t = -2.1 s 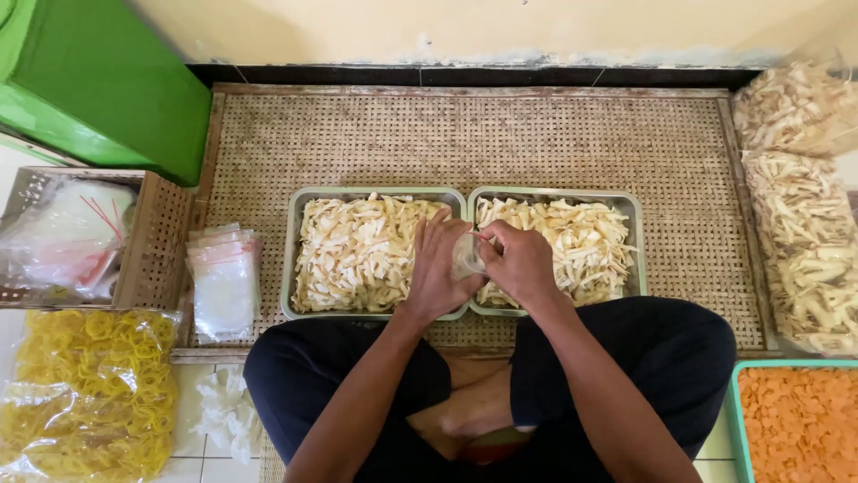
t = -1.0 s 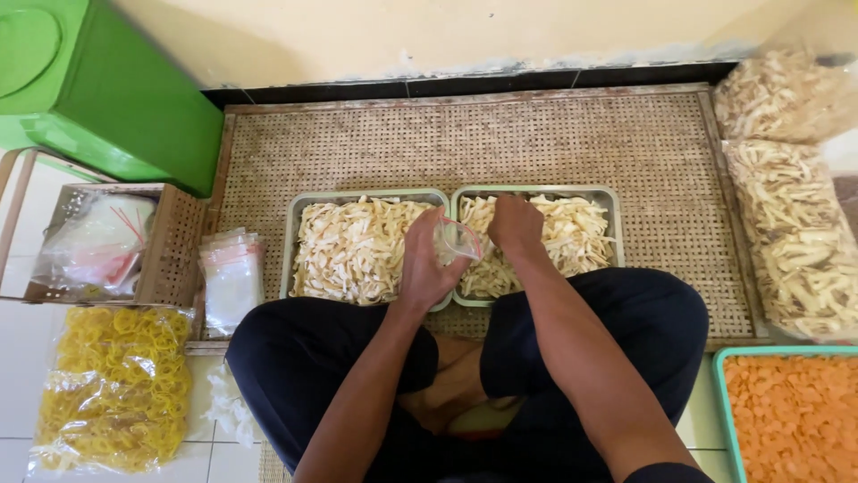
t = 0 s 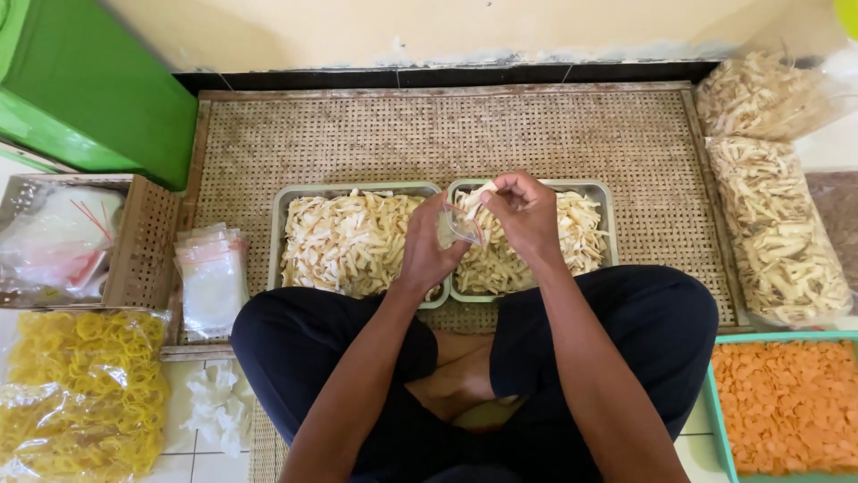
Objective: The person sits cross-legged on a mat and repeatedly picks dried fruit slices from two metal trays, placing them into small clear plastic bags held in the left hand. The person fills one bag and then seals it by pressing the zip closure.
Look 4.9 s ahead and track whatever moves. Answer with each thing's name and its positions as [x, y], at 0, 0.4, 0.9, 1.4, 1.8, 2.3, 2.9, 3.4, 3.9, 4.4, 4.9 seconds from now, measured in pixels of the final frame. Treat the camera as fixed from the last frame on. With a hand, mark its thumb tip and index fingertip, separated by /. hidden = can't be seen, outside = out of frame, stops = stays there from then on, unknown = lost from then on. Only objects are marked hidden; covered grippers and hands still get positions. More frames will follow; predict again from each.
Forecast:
small clear zip bag: [459, 225] [447, 225] [439, 229] [437, 235] [445, 234] [442, 233] [432, 225] [438, 231] [430, 233] [443, 242] [440, 238]
pale dried fruit slice: [477, 195] [451, 218] hidden hidden hidden hidden hidden hidden hidden hidden hidden
pale dried fruit slice: hidden hidden hidden hidden [475, 203] [448, 234] hidden hidden hidden hidden hidden
pale dried fruit slice: hidden hidden hidden hidden hidden hidden hidden hidden [527, 224] [510, 217] [513, 208]
left hand: [471, 236]/[447, 194] [465, 236]/[440, 195] [453, 238]/[425, 196] [452, 243]/[424, 201] [457, 243]/[431, 200] [460, 244]/[432, 200] [443, 242]/[416, 192] [464, 244]/[424, 198] [464, 242]/[430, 200] [474, 253]/[439, 204] [468, 250]/[435, 202]
right hand: [484, 196]/[492, 188] [457, 216]/[457, 212] [499, 224]/[503, 226] [497, 237]/[497, 240] [482, 207]/[481, 211] [452, 236]/[457, 227] [516, 232]/[518, 220] [513, 239]/[519, 218] [521, 231]/[525, 230] [494, 224]/[496, 222] [490, 212]/[494, 204]

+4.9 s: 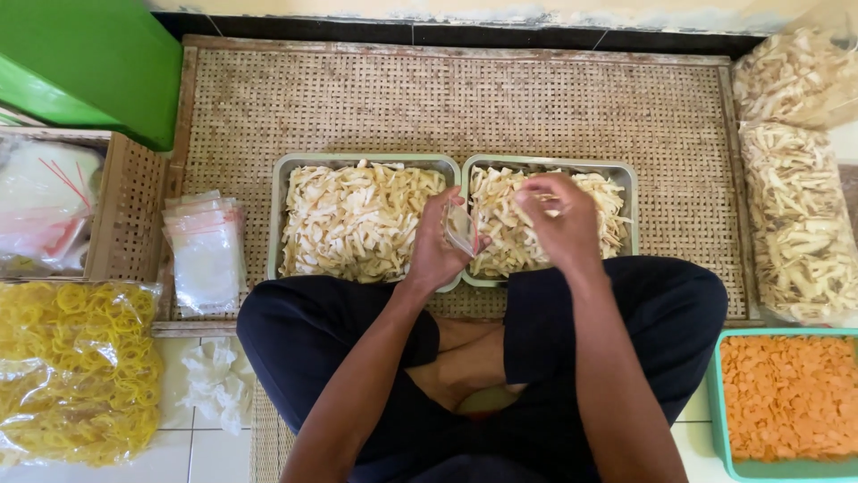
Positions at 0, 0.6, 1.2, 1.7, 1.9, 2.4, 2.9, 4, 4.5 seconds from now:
small clear zip bag: [460, 225] [454, 232] [463, 233] [465, 239] [463, 237] [460, 240] stops
pale dried fruit slice: hidden hidden [498, 217] [474, 228] hidden hidden hidden hidden hidden
right hand: [518, 200]/[522, 191] [522, 230]/[531, 220] [520, 218]/[508, 220] [484, 227]/[478, 233] [529, 190]/[526, 193] [497, 234]/[510, 204] [516, 219]/[520, 222] [517, 190]/[525, 187] [505, 214]/[501, 203]

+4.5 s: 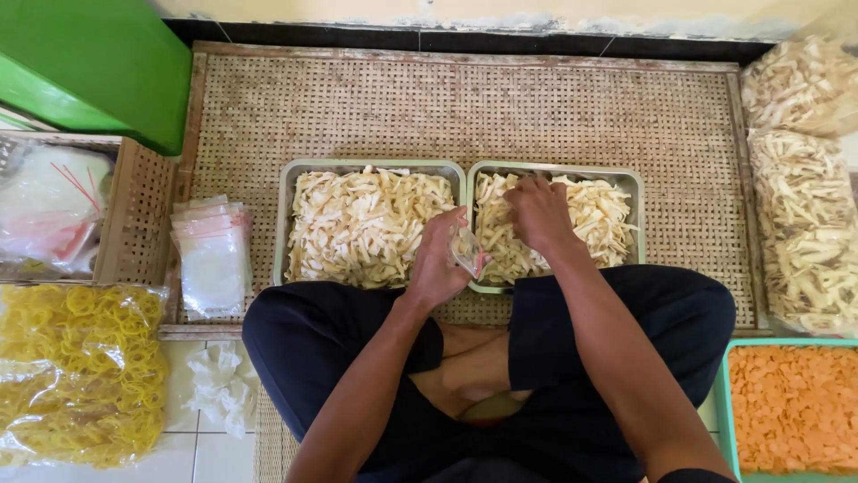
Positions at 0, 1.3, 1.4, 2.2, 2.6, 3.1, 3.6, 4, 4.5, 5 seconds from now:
pale dried fruit slice: hidden hidden hidden hidden hidden hidden hidden [504, 241] [485, 246] hidden
left hand: [490, 259]/[465, 206] [492, 270]/[478, 218] [491, 268]/[480, 219] [488, 251]/[456, 205] [487, 252]/[456, 206] [486, 253]/[456, 207] [490, 258]/[462, 209] [502, 266]/[476, 215] [494, 262]/[475, 216] [495, 262]/[464, 214]
right hand: [512, 218]/[508, 207] [485, 262]/[484, 263] [486, 264]/[485, 262] [523, 241]/[535, 226] [546, 234]/[545, 232] [540, 241]/[549, 233] [551, 236]/[553, 236] [522, 234]/[527, 232] [499, 239]/[492, 238] [515, 251]/[512, 229]

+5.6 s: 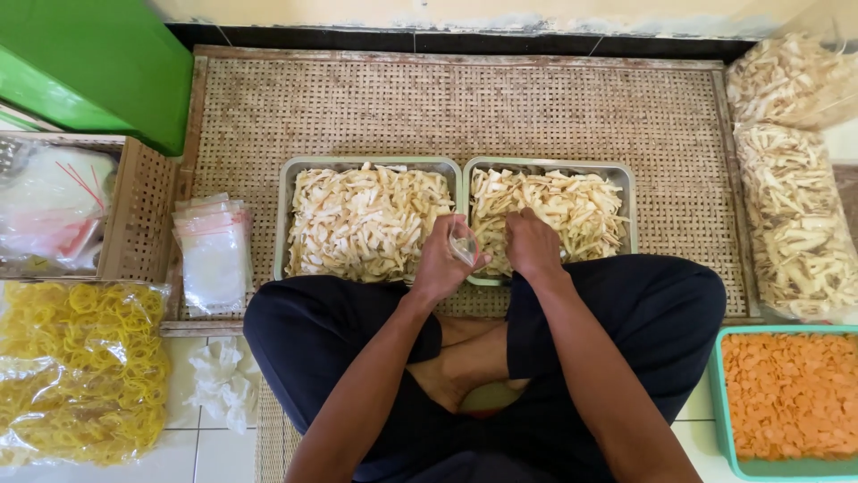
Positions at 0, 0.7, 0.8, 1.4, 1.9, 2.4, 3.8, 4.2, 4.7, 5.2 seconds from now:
small clear zip bag: [464, 247] [464, 245] [466, 247] [484, 244] [507, 217] [503, 219] [464, 219] [469, 223] stops
pale dried fruit slice: hidden hidden hidden hidden hidden hidden [547, 206] [500, 205] hidden hidden
left hand: [491, 257]/[467, 221] [488, 257]/[467, 231] [487, 256]/[467, 227] [499, 259]/[484, 225] [490, 246]/[462, 182] [468, 209]/[472, 208] [442, 218]/[445, 204] [448, 217]/[446, 208] [449, 216]/[453, 205] [429, 209]/[453, 209]
right hand: [510, 237]/[510, 233] [501, 240]/[504, 229] [506, 238]/[508, 228] [489, 242]/[478, 222] [527, 210]/[519, 213] [541, 210]/[531, 202] [539, 209]/[549, 210] [495, 217]/[501, 215] [493, 219]/[492, 202] [504, 213]/[494, 212]

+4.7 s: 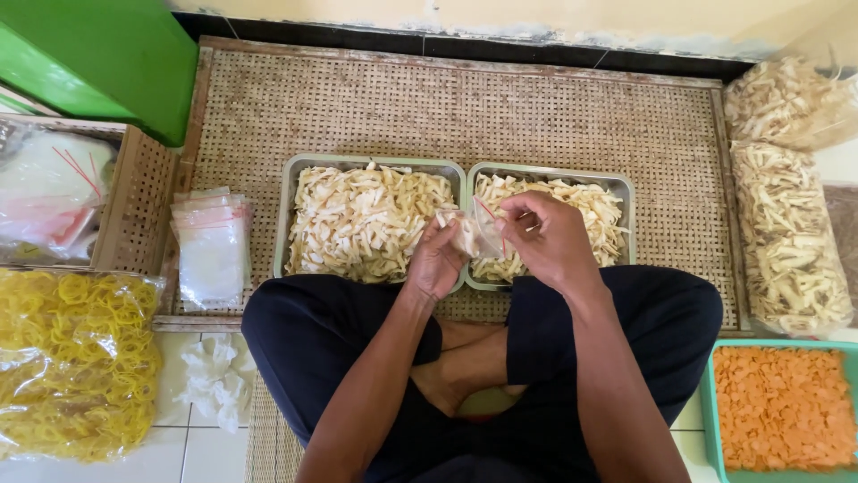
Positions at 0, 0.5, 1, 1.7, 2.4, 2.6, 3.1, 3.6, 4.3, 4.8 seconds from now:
pale dried fruit slice: hidden hidden hidden [559, 215] [500, 215] hidden hidden hidden hidden hidden
left hand: [455, 220]/[459, 209] [435, 213]/[459, 213] [431, 209]/[456, 210] [437, 214]/[450, 213] [442, 212]/[453, 211] [442, 211]/[453, 211] [447, 215]/[449, 212] [447, 214]/[447, 220] stops
right hand: [503, 225]/[501, 208] [513, 219]/[503, 218] [538, 243]/[547, 214] [547, 219]/[553, 211] [503, 225]/[503, 217] [499, 218]/[501, 206] [520, 205]/[520, 192] [529, 228]/[540, 210] [555, 222]/[553, 219] [526, 226]/[535, 210]

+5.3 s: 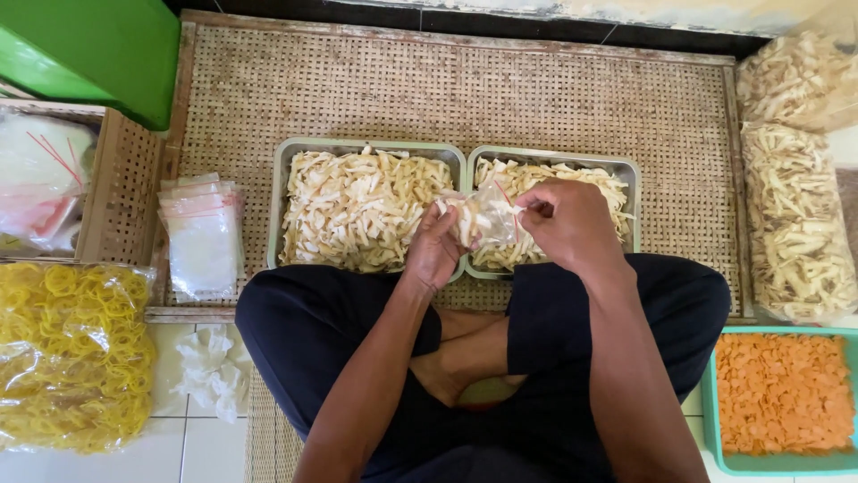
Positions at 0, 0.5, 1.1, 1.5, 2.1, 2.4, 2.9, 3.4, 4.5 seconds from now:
right hand: [529, 217]/[519, 211] [504, 201]/[502, 183] [532, 190]/[531, 184] [514, 220]/[513, 189] [549, 210]/[547, 203] [557, 205]/[556, 195] [520, 215]/[512, 208] [517, 212]/[509, 205] [523, 218]/[525, 214]

